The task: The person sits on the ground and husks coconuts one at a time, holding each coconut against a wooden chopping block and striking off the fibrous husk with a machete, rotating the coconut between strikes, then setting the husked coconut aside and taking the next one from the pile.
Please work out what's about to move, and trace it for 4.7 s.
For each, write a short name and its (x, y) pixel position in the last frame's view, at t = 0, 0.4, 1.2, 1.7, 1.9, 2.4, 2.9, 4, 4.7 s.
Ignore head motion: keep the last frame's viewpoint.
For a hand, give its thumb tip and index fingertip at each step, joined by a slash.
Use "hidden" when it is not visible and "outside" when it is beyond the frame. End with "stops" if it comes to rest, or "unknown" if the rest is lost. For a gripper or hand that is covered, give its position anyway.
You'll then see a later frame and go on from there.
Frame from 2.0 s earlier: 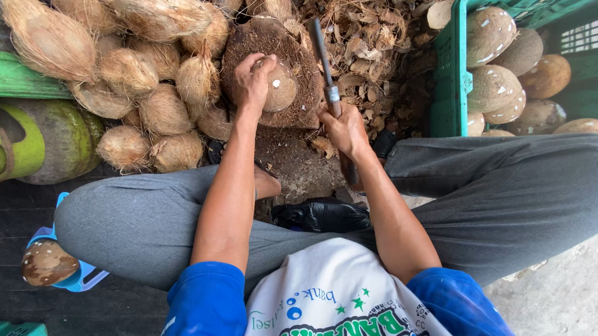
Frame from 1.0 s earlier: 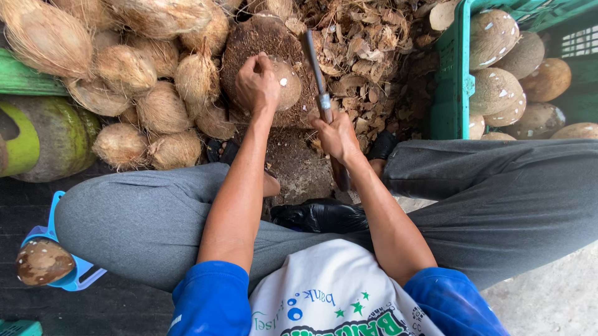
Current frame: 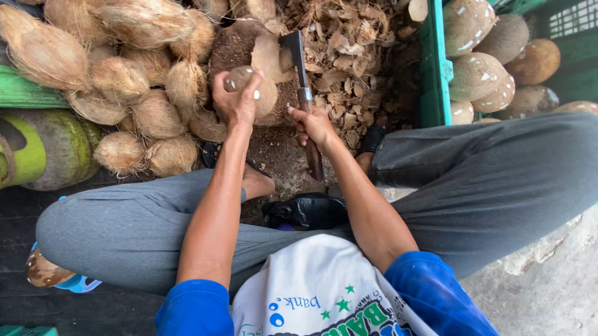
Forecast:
machete with wooden handle: (305, 95) (296, 93) (305, 88) (279, 101) (326, 85) (341, 87) (315, 117) (316, 162) (314, 155)
smooth brown coconut with white spots: (252, 91) (422, 27) (537, 82) stops
curved tan coconut shell piece: (270, 58) (270, 58) (270, 58) (273, 57) (320, 37) (349, 41) stops
left hand: (260, 69)/(234, 69) outside/(389, 4) (102, 80)/(91, 72) (34, 99)/(22, 85) (1, 110)/(2, 111) outside (55, 44)/(51, 53) unknown
right hand: (290, 109)/(300, 119) (283, 104)/(291, 120) (287, 101)/(296, 110) (271, 120)/(283, 125) (311, 102)/(319, 104) (326, 105)/(333, 115) (300, 130)/(310, 137) (298, 170)/(304, 180) (297, 164)/(305, 174)

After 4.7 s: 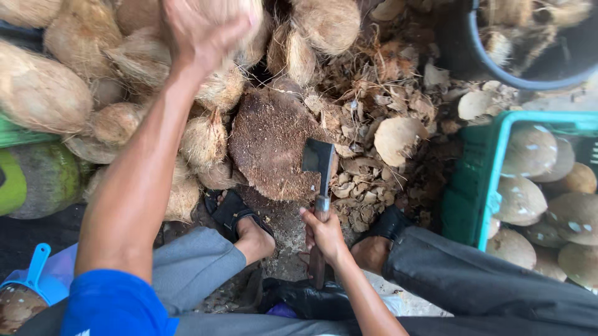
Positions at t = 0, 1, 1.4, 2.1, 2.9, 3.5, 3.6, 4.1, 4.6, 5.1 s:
machete with wooden handle: (321, 204) (351, 159) (325, 170) (396, 156) (320, 159) (335, 122) stops
fibrous tan coconut: (224, 17) (276, 109) (280, 114) (283, 116) (271, 116) (273, 124) (275, 125) (276, 118) (275, 107) (288, 110)
left hand: (243, 31)/outside (253, 80)/(253, 94) (262, 88)/(257, 102) (272, 93)/(262, 104) (255, 100)/(255, 103) (245, 108)/(256, 113) (247, 109)/(258, 112) (293, 120)/(268, 84) (281, 92)/(260, 67) (272, 89)/(250, 73)
right hand: (303, 211)/(308, 222) (334, 167)/(338, 170) (308, 172)/(309, 181) (354, 162)/(352, 180) (305, 171)/(310, 181) (341, 142)/(352, 116) (339, 152)/(347, 114) (315, 132)/(312, 139) (286, 249)/(288, 244) (551, 37)/(587, 40)

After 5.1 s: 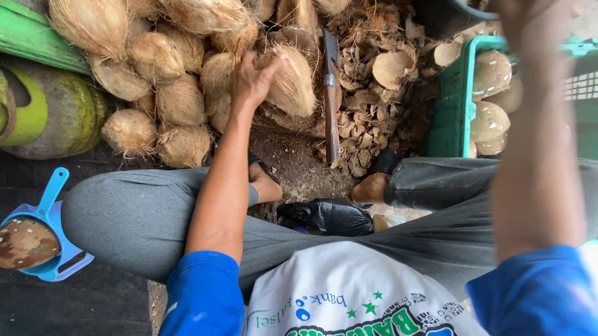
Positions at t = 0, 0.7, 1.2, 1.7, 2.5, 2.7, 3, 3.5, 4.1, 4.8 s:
machete with wooden handle: (331, 80) (353, 77) (380, 72) (339, 112) (455, 54) (326, 115) (431, 57) (376, 77) (423, 64) (327, 108)
fibrous tan coconut: (289, 80) (276, 87) (299, 83) (293, 86) (291, 80) (285, 81) (293, 84) (292, 80) (292, 87) (285, 86)
left hand: (277, 57)/(254, 49) (281, 71)/(247, 57) (296, 63)/(266, 45) (275, 52)/(278, 63) (270, 53)/(267, 54) (271, 57)/(265, 53) (274, 61)/(273, 52) (275, 53)/(273, 62) (277, 59)/(272, 68) (277, 56)/(274, 68)
right hand: (495, 2)/(520, 5) (342, 108)/(350, 97) (358, 92)/(366, 87) (328, 122)/(332, 130) (402, 79)/(392, 86) (326, 117)/(327, 123) (382, 90)/(376, 105) (356, 99)/(358, 112) (366, 95)/(364, 112) (320, 123)/(323, 127)

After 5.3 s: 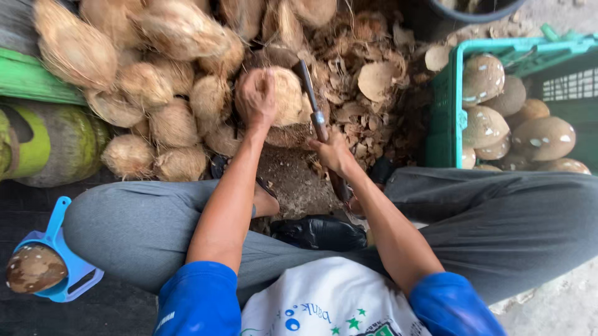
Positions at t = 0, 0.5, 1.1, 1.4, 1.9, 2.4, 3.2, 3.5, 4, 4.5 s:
machete with wooden handle: (318, 119) (362, 99) (319, 130) (394, 67) (317, 122) (346, 100) (316, 129) (329, 101) (330, 101) (311, 113)
left hand: (272, 70)/(265, 69) (274, 75)/(256, 77) (279, 82)/(261, 76) (277, 77)/(263, 70) (277, 82)/(260, 75) (265, 73)/(267, 75) (271, 75)/(266, 75) (260, 76)/(261, 75) (238, 74)/(254, 83) (232, 75)/(246, 94)
right hand: (309, 140)/(317, 140) (330, 106)/(333, 127) (318, 133)/(323, 144) (350, 98)/(353, 119) (311, 143)/(318, 148) (331, 115)/(338, 132) (314, 142)/(314, 145) (318, 121)/(327, 134) (320, 121)/(325, 132) (312, 132)/(318, 141)

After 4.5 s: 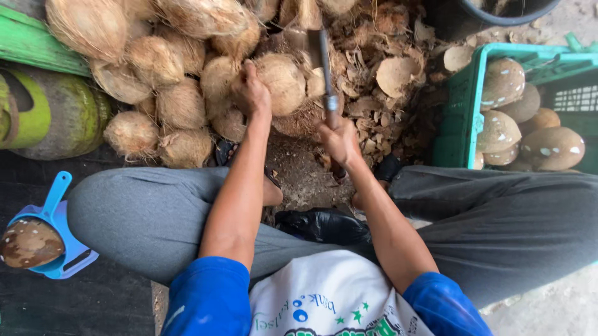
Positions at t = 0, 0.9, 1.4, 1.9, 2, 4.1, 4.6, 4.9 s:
machete with wooden handle: (331, 103) (355, 99) (355, 99) (355, 99) (355, 99) (355, 99) (351, 99) (375, 74)
fibrous tan coconut: (278, 84) (293, 96) (288, 77) (286, 77) (286, 74) (285, 77) (285, 80) (290, 81)
left hand: (242, 55)/(255, 77) (310, 88)/(291, 59) (310, 75)/(284, 42) (316, 81)/(287, 44) (316, 80)/(289, 44) (296, 56)/(268, 57) (308, 72)/(272, 42) (283, 51)/(275, 63)
right hand: (320, 122)/(326, 132) (321, 129)/(333, 66) (318, 94)/(317, 96) (311, 104)/(314, 101) (313, 103)/(314, 104) (457, 6)/(470, 11) (345, 130)/(356, 112) (354, 100)/(365, 85)

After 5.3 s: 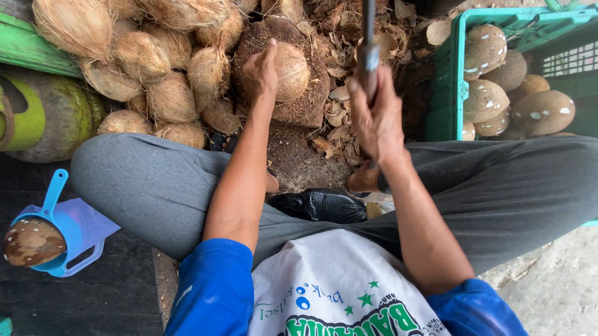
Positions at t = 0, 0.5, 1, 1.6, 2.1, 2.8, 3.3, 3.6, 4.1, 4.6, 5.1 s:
machete with wooden handle: (369, 56) (360, 89) (338, 99) (338, 90) (334, 102) (365, 68) (364, 81) (340, 90) (356, 84) (340, 102) (332, 103)
left hand: (270, 38)/(271, 58) (268, 42)/(271, 61) (270, 45)/(273, 65) (273, 47)/(273, 68) (273, 48)/(273, 67) (268, 45)/(275, 68) (268, 46)/(274, 63) (271, 46)/(276, 64) (275, 49)/(279, 65) (277, 47)/(277, 64) (280, 50)/(279, 66)
right hand: (354, 87)/(357, 85) (335, 107)/(337, 107) (325, 107)/(328, 113) (324, 111)/(329, 119) (322, 111)/(328, 120) (346, 95)/(347, 99) (338, 98)/(339, 107) (328, 107)/(334, 120) (333, 104)/(334, 115) (323, 109)/(327, 123) (322, 113)/(326, 125)

